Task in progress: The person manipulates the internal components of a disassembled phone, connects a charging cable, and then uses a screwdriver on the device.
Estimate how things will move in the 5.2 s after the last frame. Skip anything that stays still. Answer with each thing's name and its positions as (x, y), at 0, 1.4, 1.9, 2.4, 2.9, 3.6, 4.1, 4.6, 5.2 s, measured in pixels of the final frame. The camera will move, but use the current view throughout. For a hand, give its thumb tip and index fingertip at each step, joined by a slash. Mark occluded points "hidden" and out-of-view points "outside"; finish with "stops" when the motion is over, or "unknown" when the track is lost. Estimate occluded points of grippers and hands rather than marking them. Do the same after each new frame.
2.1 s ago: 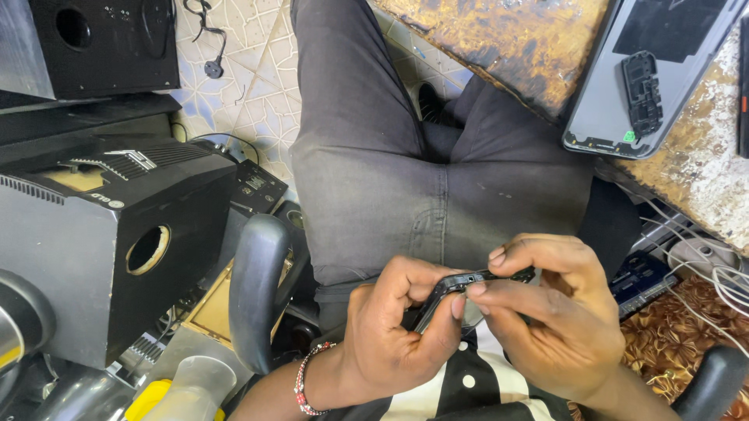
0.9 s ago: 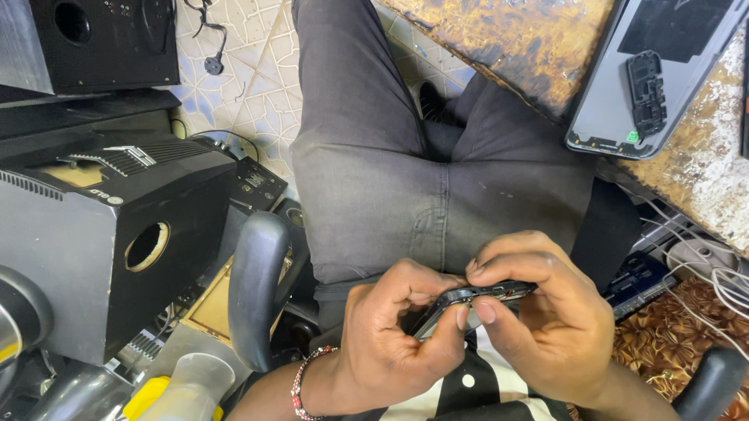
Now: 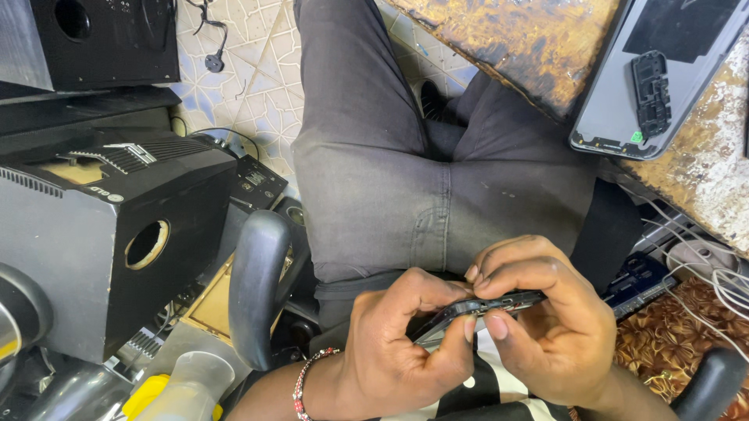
black Nokia smartphone with exposed battery: (473, 312) (477, 321) (479, 321) (479, 321) (477, 297) (472, 291) (471, 294) (471, 297) (476, 300)
left hand: (467, 318)/(458, 297) (475, 331)/(466, 305) (476, 328)/(467, 304) (479, 328)/(466, 304) (458, 297)/(462, 276) (459, 273)/(440, 272) (463, 282)/(439, 281) (462, 278)/(435, 280) (463, 284)/(443, 283)
right hand: (490, 317)/(484, 292) (496, 329)/(494, 304) (493, 325)/(498, 302) (494, 320)/(495, 300) (493, 288)/(488, 261) (494, 278)/(488, 249) (471, 285)/(491, 263) (483, 281)/(486, 257) (499, 290)/(491, 266)

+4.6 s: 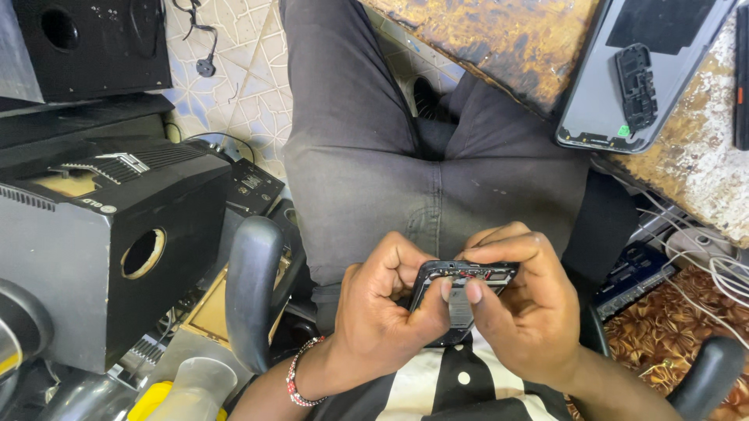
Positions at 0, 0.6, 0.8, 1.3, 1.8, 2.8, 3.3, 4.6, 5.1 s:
black Nokia smartphone with exposed battery: (460, 298) (464, 302) (465, 333) (471, 368) (523, 288) (604, 250) (564, 247) (550, 279) (553, 297)
white charging cable: hidden hidden hidden hidden hidden hidden hidden (641, 324) (594, 286)
left hand: (450, 279)/(424, 282) (451, 286)/(432, 285) (460, 343)/(434, 317) (466, 381)/(445, 342) (477, 299)/(473, 244) (520, 266)/(701, 166) (508, 234)/(663, 211) (528, 231)/(611, 285) (507, 270)/(619, 300)
right hand: (471, 282)/(474, 258) (486, 292)/(478, 268) (492, 344)/(482, 307) (489, 377)/(485, 344) (604, 251)/(572, 245) (636, 254)/(628, 268) (653, 226)/(639, 224) (654, 347)/(636, 344) (619, 299)/(553, 250)

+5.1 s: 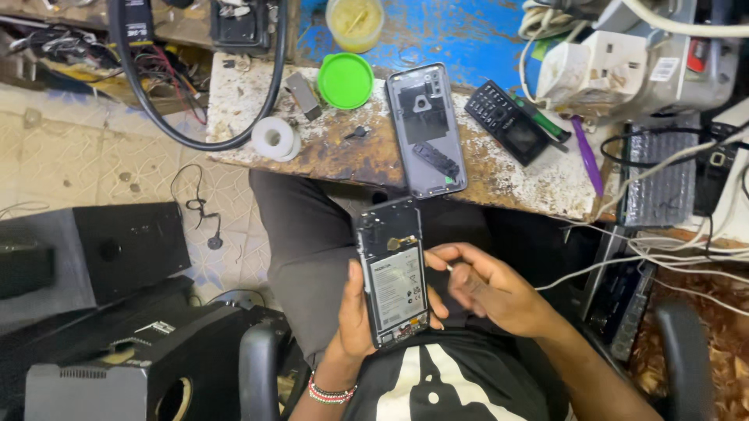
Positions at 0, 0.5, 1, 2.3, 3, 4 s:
black Nokia smartphone with exposed battery: (393, 272) (332, 225) (340, 215) (335, 204) (344, 205) (328, 204)
white charging cable: (455, 270) (448, 284) (425, 277) (417, 258) (420, 266) (412, 261)
left hand: (352, 263)/(442, 265) (325, 252)/(357, 216) (348, 240)/(365, 213) (389, 214)/(354, 209) (364, 209)/(366, 222) (379, 216)/(352, 217)
right hand: (458, 269)/(432, 260) (456, 294)/(437, 272) (426, 283)/(428, 266) (415, 258)/(416, 251) (418, 267)/(420, 257) (410, 262)/(411, 254)

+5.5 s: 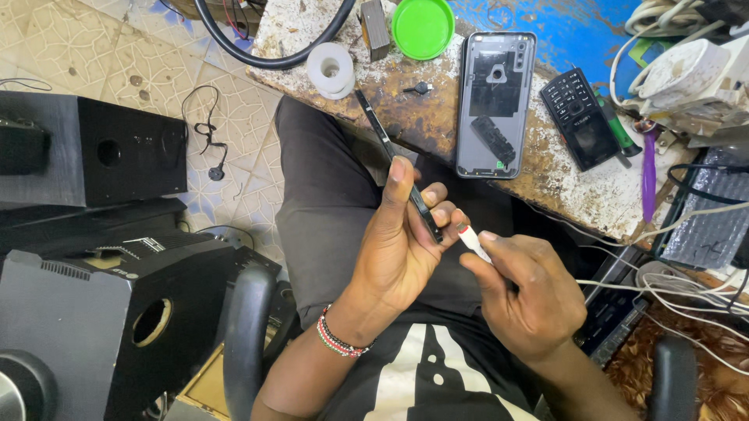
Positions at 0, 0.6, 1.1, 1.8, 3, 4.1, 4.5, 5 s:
black Nokia smartphone with exposed battery: (398, 166) (393, 158) (385, 152) (393, 155) (416, 151) (419, 146) stops
white charging cable: (473, 243) (462, 237) stops
left hand: (399, 163)/(413, 181) (410, 167)/(413, 185) (429, 176)/(407, 187) (454, 180)/(414, 181) (381, 209)/(409, 158) (384, 202)/(399, 146) (384, 199)/(409, 151) (391, 196)/(412, 154)
right hand: (468, 260)/(490, 241) (471, 243)/(474, 242) (466, 241)/(470, 245) (468, 242)/(474, 244) (494, 223)/(501, 224) (498, 224)/(495, 222) (490, 224)/(491, 222) (489, 225)/(490, 222)

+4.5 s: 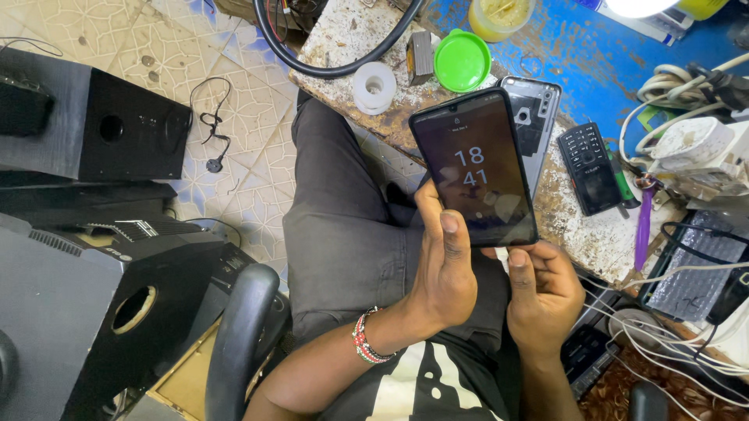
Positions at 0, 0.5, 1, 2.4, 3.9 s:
black Nokia smartphone with exposed battery: (475, 170) (477, 171) (473, 169) (471, 174) (406, 166)
white charging cable: (502, 255) (503, 256) (505, 257) (511, 272) (518, 255)
left hand: (446, 215)/(456, 174) (450, 212)/(458, 177) (449, 214)/(452, 174) (508, 230)/(456, 179) (447, 219)/(435, 179)
right hand: (516, 252)/(513, 250) (515, 253)/(513, 250) (492, 252)/(517, 248) (508, 245)/(514, 255) (519, 189)/(537, 173)

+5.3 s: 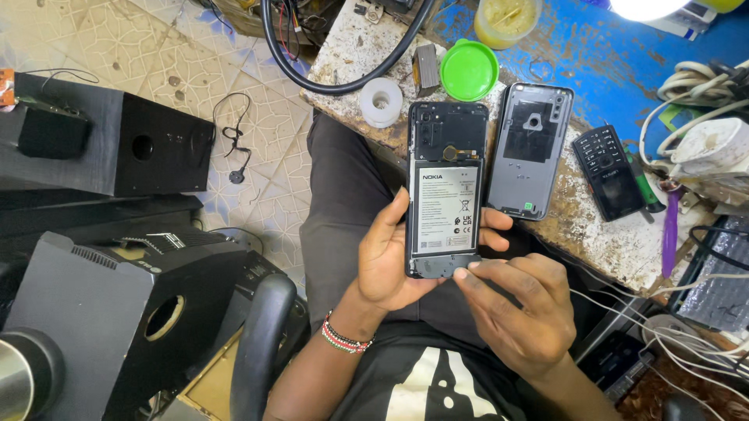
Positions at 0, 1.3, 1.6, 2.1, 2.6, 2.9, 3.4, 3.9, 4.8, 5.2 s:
black Nokia smartphone with exposed battery: (446, 191) (453, 193) (494, 179) (493, 181) (467, 191) (441, 196) (439, 201) (451, 207) stops
small black plastic speaker cover: (441, 265) (466, 276) (483, 266) (475, 265) (470, 281) (440, 277) (436, 278) (443, 279) stops
left hand: (404, 190)/(492, 211) (455, 279)/(506, 219) (469, 262)/(491, 242) (461, 262)/(485, 231) (462, 285)/(480, 215) (387, 204)/(478, 196) (389, 200)/(475, 198) (394, 209)/(487, 212) (398, 210)/(488, 209) (418, 225)/(484, 207)
right hand: (465, 273)/(459, 271) (493, 270)/(465, 293) (514, 265)/(481, 277) (504, 274)/(485, 280) (502, 283)/(478, 287) (467, 293)/(490, 272) (477, 288)/(473, 268) (481, 284)/(480, 269) (485, 291)/(481, 276) (484, 291)/(480, 279)

